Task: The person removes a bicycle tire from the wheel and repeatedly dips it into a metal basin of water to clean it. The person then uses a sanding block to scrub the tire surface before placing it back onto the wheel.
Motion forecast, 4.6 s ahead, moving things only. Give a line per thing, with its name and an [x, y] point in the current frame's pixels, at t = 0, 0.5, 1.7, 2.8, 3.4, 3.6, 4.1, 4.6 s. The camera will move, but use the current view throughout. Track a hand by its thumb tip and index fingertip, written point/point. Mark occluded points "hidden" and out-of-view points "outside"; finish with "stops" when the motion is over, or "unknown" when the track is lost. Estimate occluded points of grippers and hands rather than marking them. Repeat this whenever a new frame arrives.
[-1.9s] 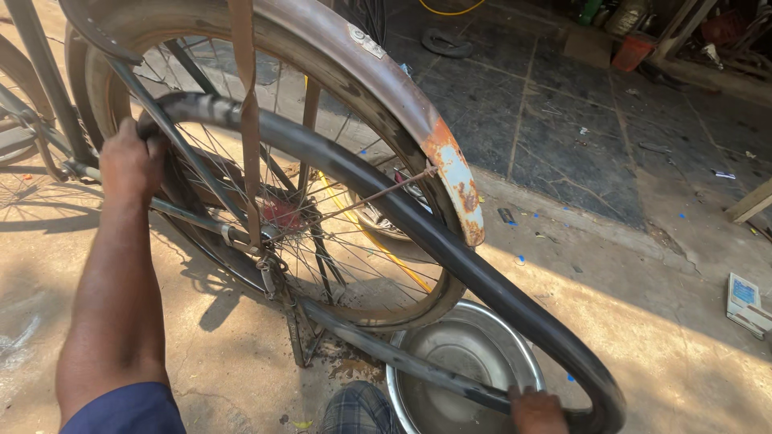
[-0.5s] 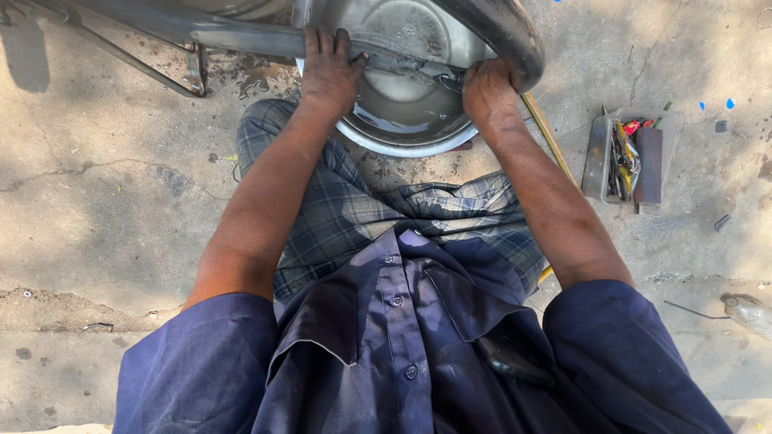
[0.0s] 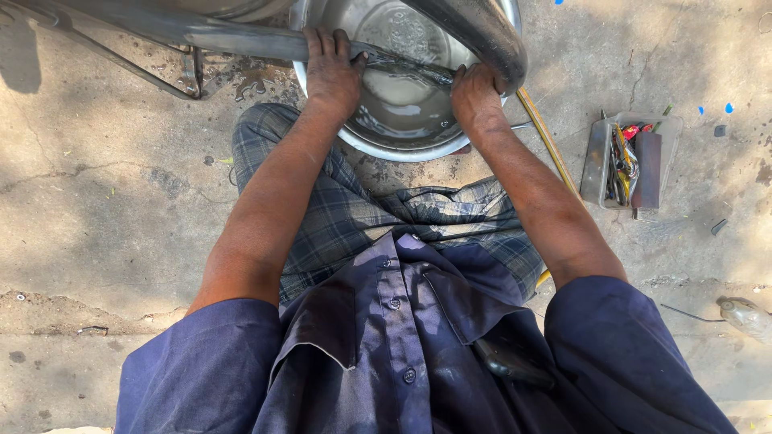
black bicycle inner tube: [408, 65] [410, 69] [407, 78] [405, 75] [407, 73] [408, 72] outside outside
left hand: [356, 77]/[364, 52] [361, 56]/[358, 45] [352, 69]/[354, 47] [354, 64]/[356, 46] [358, 58]/[359, 45] [362, 55]/[362, 45] [362, 50]/[362, 40] [362, 48]/[361, 28]
right hand: [469, 92]/[465, 60] [469, 88]/[475, 64] [458, 106]/[472, 96] [455, 102]/[467, 91] [454, 100]/[465, 89] [451, 95]/[465, 86] [442, 88]/[459, 78] [442, 88]/[455, 83]

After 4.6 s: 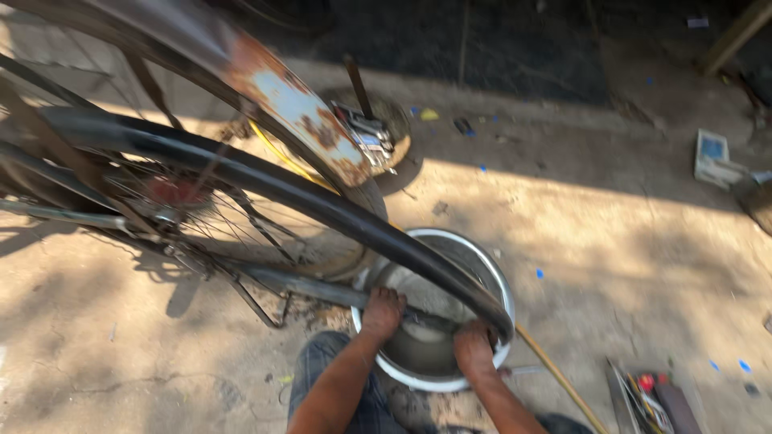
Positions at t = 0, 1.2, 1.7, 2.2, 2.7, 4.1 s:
black bicycle inner tube: [332, 211] [431, 324] [388, 281] [367, 335] [405, 382] [378, 384]
left hand: [400, 309]/[400, 296] [404, 311]/[402, 306] [403, 308]/[402, 300] [403, 324]/[399, 309] [399, 316]/[396, 312] [397, 318]/[396, 309]
right hand: [463, 340]/[473, 337] [462, 337]/[469, 324] [508, 377]/[508, 369] [524, 267]/[538, 259] [523, 228]/[527, 207] [543, 283]/[540, 275]

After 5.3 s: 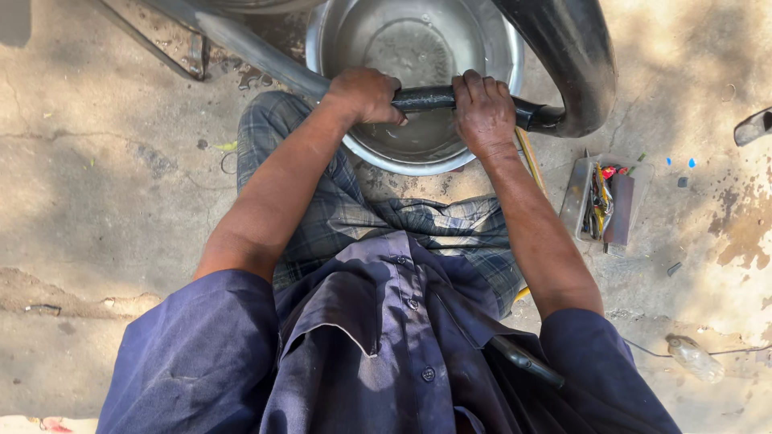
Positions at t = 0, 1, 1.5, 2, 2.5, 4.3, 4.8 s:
black bicycle inner tube: [425, 98] [424, 71] [428, 70] [427, 72] [424, 72] outside outside
left hand: [399, 125]/[387, 103] [393, 82]/[389, 68] [405, 92]/[394, 70] stops
right hand: [459, 101]/[454, 72] [455, 47]/[452, 41] [451, 51]/[456, 51] [444, 61]/[449, 62] [438, 62]/[448, 69] [584, 83]/outside outside

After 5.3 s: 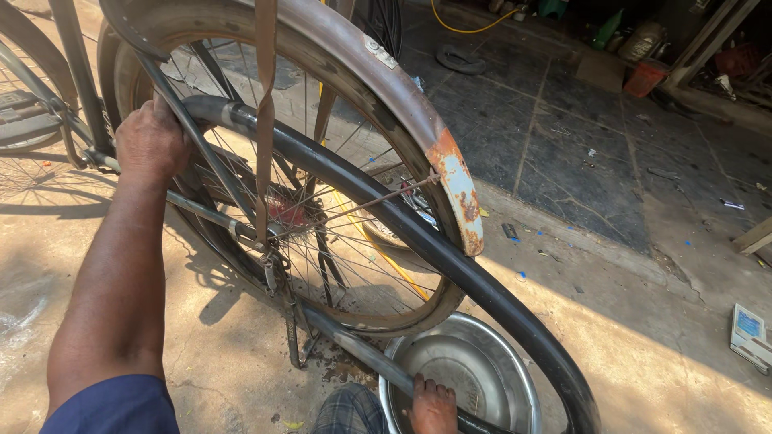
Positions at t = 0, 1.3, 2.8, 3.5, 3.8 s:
black bicycle inner tube: [392, 211] [461, 422] [457, 402] stops
left hand: [207, 117]/[167, 107] [414, 404]/[426, 395] [402, 382]/[401, 372] [385, 386]/[387, 368] [397, 386]/[398, 374]
right hand: [410, 411]/[421, 376] outside [520, 427]/[542, 422] [496, 428]/[519, 418] outside/[544, 429]

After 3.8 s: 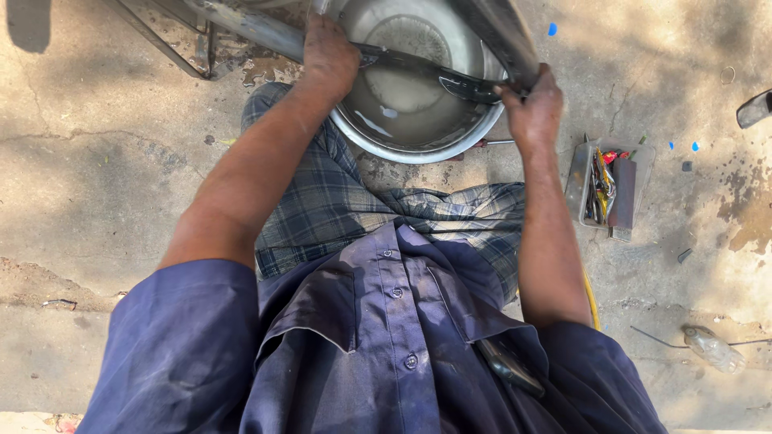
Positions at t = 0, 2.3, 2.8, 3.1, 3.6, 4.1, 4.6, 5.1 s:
black bicycle inner tube: [416, 66] hidden [429, 76] [410, 71] [425, 78] [410, 71] stops
right hand: [499, 87]/[526, 73] outside [506, 88]/[512, 84] [507, 94]/[513, 88] [485, 87]/[498, 72] [458, 94]/[474, 72] stops

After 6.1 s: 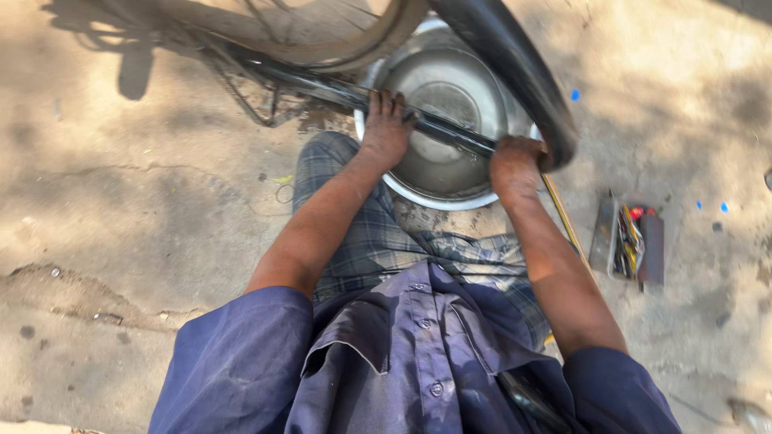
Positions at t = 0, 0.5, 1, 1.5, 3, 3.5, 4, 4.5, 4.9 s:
left hand: [408, 128]/[415, 111] outside [158, 66]/[142, 50] [168, 3]/outside [391, 142]/[385, 115] stops
right hand: [503, 151]/[515, 139] [460, 147]/[473, 122] [489, 145]/[492, 133] [521, 158]/[526, 146] [489, 154]/[499, 137] [488, 152]/[499, 134] stops

